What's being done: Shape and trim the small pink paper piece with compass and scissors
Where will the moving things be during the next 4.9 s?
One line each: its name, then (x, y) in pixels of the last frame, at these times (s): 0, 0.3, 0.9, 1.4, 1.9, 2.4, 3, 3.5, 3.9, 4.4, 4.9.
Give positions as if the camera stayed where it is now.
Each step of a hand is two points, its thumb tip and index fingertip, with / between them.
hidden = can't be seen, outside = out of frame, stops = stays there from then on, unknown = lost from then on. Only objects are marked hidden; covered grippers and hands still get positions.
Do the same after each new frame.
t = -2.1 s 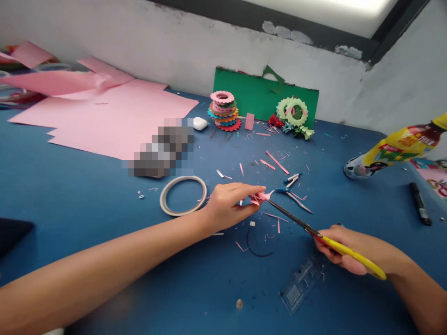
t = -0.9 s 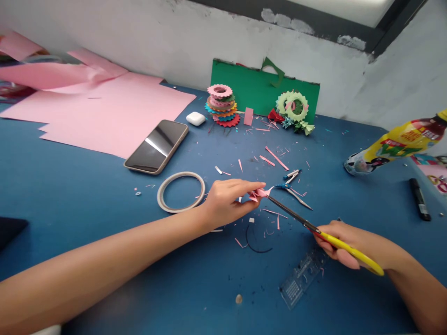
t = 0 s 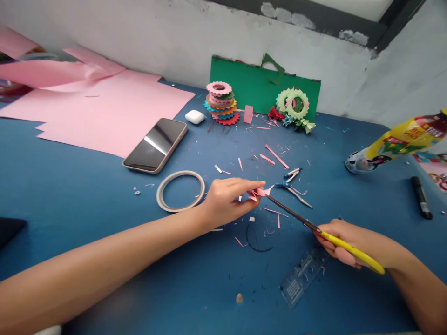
small folded pink paper piece: (259, 193) (259, 189) (260, 188) (260, 187) (260, 188) (260, 188) (261, 189) (260, 189) (258, 198) (261, 207) (260, 208)
scissors with red and yellow handles: (314, 227) (308, 223) (303, 216) (304, 215) (305, 215) (305, 215) (305, 214) (316, 203) (318, 209) (316, 210) (315, 212)
left hand: (257, 194)/(266, 187) (256, 192)/(263, 181) (255, 192)/(264, 181) (256, 192)/(264, 180) (256, 192)/(263, 181) (256, 192)/(263, 181) (256, 193)/(262, 182) (255, 192)/(263, 181) (255, 202)/(265, 193) (259, 210)/(268, 202) (259, 210)/(266, 207)
right hand: (327, 252)/(332, 256) (322, 246)/(318, 245) (299, 245)/(318, 229) (301, 238)/(321, 227) (301, 237)/(320, 227) (300, 239)/(320, 226) (301, 235)/(321, 223) (314, 218)/(336, 209) (321, 210)/(339, 204) (320, 212)/(339, 207) (319, 213)/(337, 208)

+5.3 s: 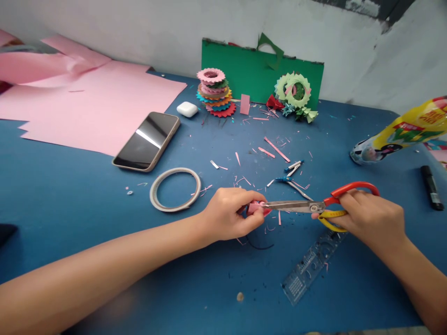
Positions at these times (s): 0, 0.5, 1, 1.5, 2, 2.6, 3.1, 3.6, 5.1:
small folded pink paper piece: (258, 207) (260, 212) (266, 207) (269, 216) (269, 222) (271, 226) (273, 233) (273, 231) (261, 192)
scissors with red and yellow handles: (318, 207) (317, 208) (329, 206) (332, 210) (333, 212) (333, 214) (334, 217) (337, 217) (325, 229)
left hand: (258, 207)/(265, 206) (261, 212)/(264, 213) (267, 213)/(274, 205) (278, 235)/(274, 221) (279, 241)/(277, 227) (280, 246)/(279, 234) (278, 253)/(279, 238) (277, 251)/(279, 235) (253, 203)/(255, 214)
right hand: (323, 205)/(346, 203) (327, 204)/(345, 202) (336, 200)/(355, 197) (341, 201)/(357, 200) (339, 203)/(355, 202) (338, 206)/(354, 205) (339, 206)/(353, 207) (344, 201)/(355, 203) (338, 248)/(337, 251)

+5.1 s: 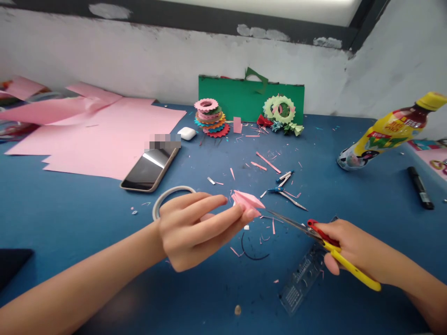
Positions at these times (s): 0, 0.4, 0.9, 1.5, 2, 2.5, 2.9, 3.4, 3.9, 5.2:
small folded pink paper piece: (248, 203) (248, 205) (250, 207) (249, 207) (249, 209) (250, 208) (250, 207) (250, 207) (252, 207) (263, 227)
scissors with red and yellow handles: (316, 234) (313, 236) (313, 237) (312, 238) (312, 239) (313, 239) (312, 236) (312, 238) (311, 222) (315, 222)
left hand: (242, 213)/(243, 223) (242, 215)/(240, 227) (241, 218)/(240, 231) (243, 217)/(241, 233) (240, 218)/(241, 235) (246, 218)/(244, 232) (245, 217)/(238, 234) (245, 217)/(243, 232) (253, 215)/(250, 226) (259, 225)/(260, 219)
right hand: (329, 253)/(327, 256) (328, 255)/(330, 253) (327, 255)/(330, 258) (323, 257)/(326, 266) (324, 257)/(327, 264) (326, 257)/(329, 261) (325, 256)/(326, 256) (310, 258)/(327, 262) (310, 240)/(329, 236) (310, 231)/(333, 220)

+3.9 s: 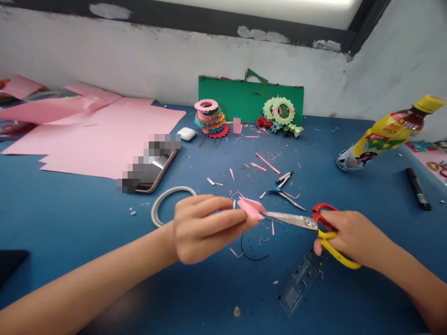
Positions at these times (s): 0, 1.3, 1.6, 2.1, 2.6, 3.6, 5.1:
small folded pink paper piece: (252, 208) (263, 228) (263, 236) (264, 237) (264, 231) (257, 204) (261, 198)
left hand: (253, 216)/(250, 227) (259, 226)/(260, 220) (256, 234)/(264, 228) (257, 233)/(262, 228) (259, 228)/(260, 224) (255, 197)/(255, 199) (256, 206)/(253, 202)
right hand: (309, 241)/(328, 237) (309, 232)/(332, 221) (314, 230)/(334, 220) (314, 229)/(334, 222) (313, 228)/(332, 223) (306, 229)/(332, 223) (306, 230)/(335, 220)

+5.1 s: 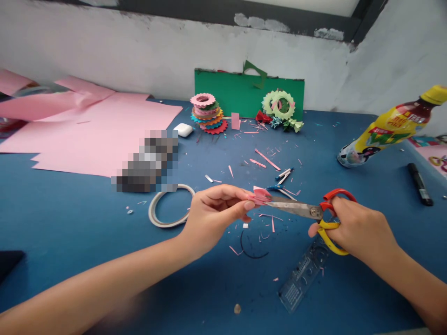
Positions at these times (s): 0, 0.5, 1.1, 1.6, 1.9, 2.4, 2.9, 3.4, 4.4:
left hand: (255, 204)/(252, 200) (254, 202)/(251, 202) (253, 200)/(249, 201) (253, 200)/(248, 200) (253, 198)/(249, 198) (252, 197)/(248, 196) (252, 198)/(248, 197) (248, 197)/(245, 195) (249, 201)/(246, 199)
right hand: (307, 227)/(336, 217) (311, 221)/(340, 216) (318, 216)/(343, 215) (321, 214)/(345, 212) (322, 213)/(346, 210) (323, 211)/(351, 214) (315, 217)/(345, 213) (318, 213)/(347, 212) (317, 215)/(345, 216)

